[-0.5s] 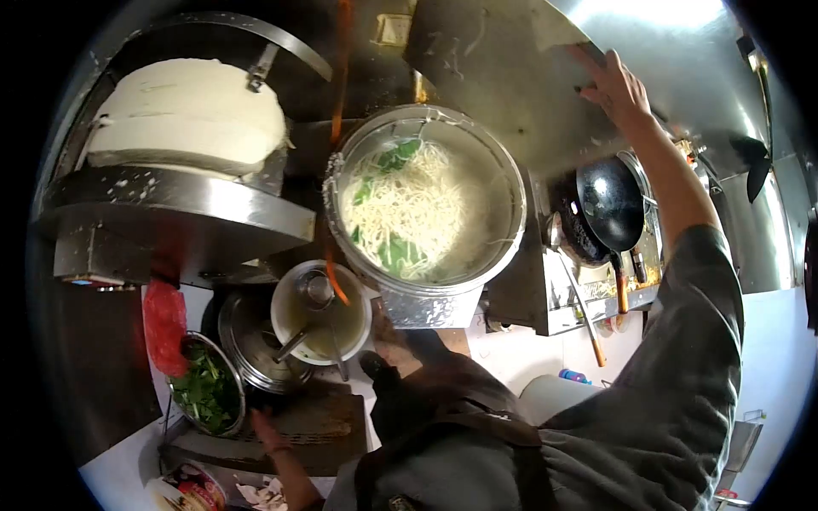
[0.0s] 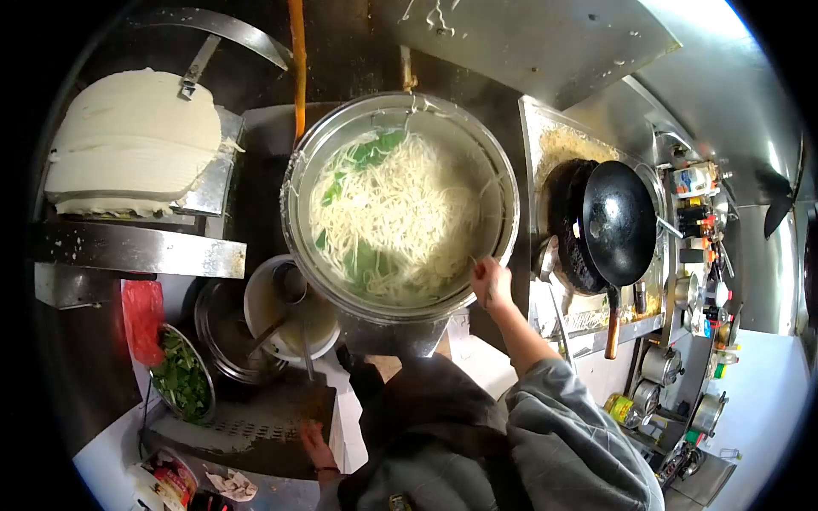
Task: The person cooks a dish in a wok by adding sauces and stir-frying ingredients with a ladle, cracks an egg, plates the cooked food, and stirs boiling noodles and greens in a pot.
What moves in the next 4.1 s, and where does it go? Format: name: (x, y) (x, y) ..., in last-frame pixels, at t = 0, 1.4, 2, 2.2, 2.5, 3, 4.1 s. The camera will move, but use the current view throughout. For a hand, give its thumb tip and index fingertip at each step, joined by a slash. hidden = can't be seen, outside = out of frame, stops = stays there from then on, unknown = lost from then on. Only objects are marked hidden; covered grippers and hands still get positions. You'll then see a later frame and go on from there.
long metal ladle with wooden handle: (556, 307) (558, 321) (496, 272) (499, 239) (489, 272) (444, 184) (603, 280)
left hand: (314, 429)/(305, 422) (401, 467)/(385, 458) (407, 478)/(389, 472) (381, 481)/(365, 477) (363, 470)/(347, 463) (358, 468)/(340, 462) (585, 383)/(581, 373)
right hand: (469, 270)/(477, 262) (571, 405)/(573, 401) (522, 345)/(521, 350) (517, 328)/(518, 331) (504, 345)/(503, 353) (476, 243)/(476, 249) (649, 376)/(645, 364)

